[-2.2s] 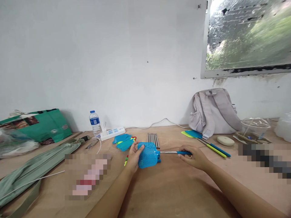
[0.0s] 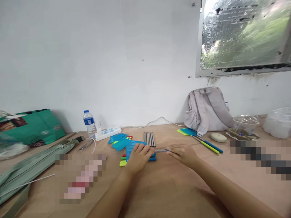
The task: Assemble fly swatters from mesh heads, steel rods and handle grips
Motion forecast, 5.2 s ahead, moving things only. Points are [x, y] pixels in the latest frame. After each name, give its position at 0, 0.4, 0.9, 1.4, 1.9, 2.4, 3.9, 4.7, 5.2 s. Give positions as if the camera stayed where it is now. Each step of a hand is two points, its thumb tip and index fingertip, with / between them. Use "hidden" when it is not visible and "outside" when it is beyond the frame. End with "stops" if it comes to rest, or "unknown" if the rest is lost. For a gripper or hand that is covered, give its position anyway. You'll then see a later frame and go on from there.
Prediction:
blue mesh swatter head: [134, 149] [131, 149] [125, 147] [120, 146] [111, 153] [97, 150] [91, 152] [96, 147] [110, 137]
steel rod with blue grip: [164, 151] [162, 151] [161, 148] [160, 145] [156, 151] [153, 146] [164, 147] [168, 145] [176, 140]
left hand: [150, 152]/[152, 150] [150, 153]/[151, 151] [141, 151]/[142, 151] [143, 146]/[144, 144] [151, 153]/[154, 149] [133, 148]/[137, 147] [127, 150]/[132, 149] [131, 147]/[133, 145] [105, 137]/[95, 134]
right hand: [169, 153]/[164, 150] [169, 154]/[163, 150] [171, 150]/[173, 153] [175, 148]/[172, 146] [167, 154]/[165, 152] [177, 146]/[177, 147] unknown

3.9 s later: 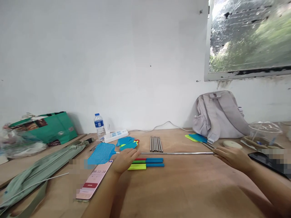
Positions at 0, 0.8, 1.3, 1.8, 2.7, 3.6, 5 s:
blue mesh swatter head: [101, 154] [106, 149] [118, 140] [121, 144] [149, 150] [184, 132] [197, 138]
steel rod with blue grip: [173, 153] [176, 151] [185, 147] [187, 148] [182, 160] [205, 143] [221, 152]
left hand: [135, 154]/[139, 153] [139, 151]/[140, 149] [114, 140]/[105, 137] [118, 143]/[113, 137] [148, 148]/[141, 142] [129, 151]/[131, 142] [130, 149]/[132, 146]

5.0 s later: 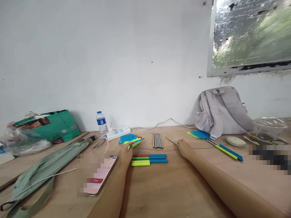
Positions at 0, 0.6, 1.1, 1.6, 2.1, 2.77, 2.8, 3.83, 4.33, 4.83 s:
blue mesh swatter head: [134, 142] [146, 152] [148, 156] [153, 158] [153, 159] [158, 133] [161, 127] [213, 143] [216, 146] [216, 146]
telescopic steel rod: [173, 142] [175, 152] [175, 153] [179, 157] [179, 158] [178, 146] [180, 145] [181, 155] stops
blue handle grip: [159, 161] [159, 161] [159, 161] [159, 161] [159, 161] [159, 161] [159, 161] [162, 161] [162, 159] [166, 157]
left hand: [133, 146]/[134, 143] [142, 144]/[140, 141] [146, 146]/[142, 142] [154, 150]/[148, 147] [154, 151]/[148, 148] [147, 147]/[149, 149] [151, 151]/[151, 152] [159, 164]/[162, 161] [160, 161]/[161, 159] [164, 160]/[166, 157]
right hand: [179, 145]/[177, 146] [184, 157]/[179, 155] [183, 159]/[178, 156] [183, 159]/[181, 158] [182, 159]/[181, 161] [183, 149]/[181, 153] [185, 147]/[182, 151] [182, 152]/[182, 153] [186, 149]/[184, 152] [184, 149]/[183, 154]

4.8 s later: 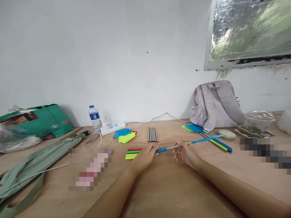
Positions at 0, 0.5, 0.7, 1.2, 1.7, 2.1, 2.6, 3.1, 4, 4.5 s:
blue mesh swatter head: [208, 139] [200, 145] [198, 145] [197, 142] [191, 144] [191, 144] [180, 119] [142, 127] [120, 137] [97, 141]
telescopic steel rod: [176, 147] [177, 152] [176, 150] [175, 150] [176, 156] [175, 156] [170, 136] [160, 143] [148, 146] [142, 146]
blue handle grip: [159, 151] [165, 156] [165, 154] [165, 156] [167, 160] [167, 160] [163, 151] [171, 152] [168, 152] [177, 151]
left hand: [158, 153]/[159, 150] [167, 158]/[166, 157] [167, 155]/[166, 154] [166, 159]/[165, 158] [170, 164]/[170, 162] [171, 164]/[170, 163] [164, 152]/[165, 153] [156, 145]/[156, 142] [133, 136]/[135, 140] [111, 137]/[112, 142]
right hand: [177, 143]/[176, 147] [174, 149]/[180, 158] [173, 146]/[179, 156] [182, 136]/[187, 145] [181, 140]/[185, 150] [180, 139]/[185, 150] [167, 143]/[166, 145] [164, 150]/[161, 149] [163, 151]/[159, 153] [172, 150]/[169, 151]

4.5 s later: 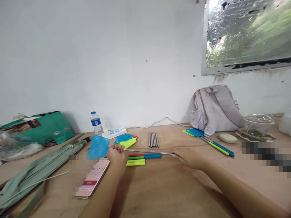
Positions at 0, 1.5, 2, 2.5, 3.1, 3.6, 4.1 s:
blue mesh swatter head: [98, 147] [92, 146] [94, 143] [93, 145] [89, 149] [86, 150] [84, 150]
telescopic steel rod: [143, 151] [153, 147] [156, 146] stops
blue handle grip: [179, 156] [203, 147] [208, 148] [209, 148] [213, 146] [216, 146] [219, 142]
left hand: [112, 143]/[113, 148] [105, 142]/[106, 148] [107, 139]/[109, 145] [106, 141]/[108, 146] [100, 144]/[102, 148] [96, 144]/[99, 148] [95, 146]/[97, 149]
right hand: [174, 156]/[170, 156] [200, 150]/[199, 149] [204, 149]/[207, 151] [205, 149]/[207, 151] [208, 146]/[210, 147] [211, 145]/[213, 146] [214, 144]/[218, 145]

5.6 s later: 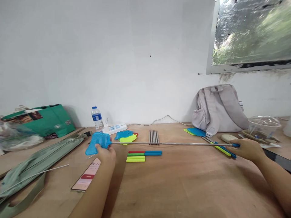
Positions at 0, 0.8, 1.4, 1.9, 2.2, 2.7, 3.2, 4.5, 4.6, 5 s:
blue mesh swatter head: [98, 144] [110, 141] [137, 138] [148, 140] [162, 124] [195, 130] stops
telescopic steel rod: [168, 144] [169, 143] [174, 145] [174, 149] [181, 136] [206, 138] stops
blue handle grip: [236, 145] [222, 145] [197, 150] [188, 155] [195, 145] [214, 142] [219, 150] stops
telescopic steel rod: hidden hidden hidden hidden hidden hidden hidden [171, 140] [175, 139] [179, 153]
left hand: [96, 145]/[102, 139] [106, 143]/[108, 141] [137, 140]/[135, 136] [151, 144]/[148, 140] [139, 139]/[141, 141] [128, 142]/[130, 143] [144, 150]/[147, 150] [150, 157]/[153, 155] stops
right hand: [226, 147]/[230, 148] [214, 146]/[219, 148] [192, 151]/[196, 156] [185, 159]/[185, 161] [193, 147]/[190, 144] [215, 143]/[211, 142] [168, 149]/[164, 149] [172, 140]/[172, 140] [173, 142]/[173, 143] [167, 154]/[166, 154]

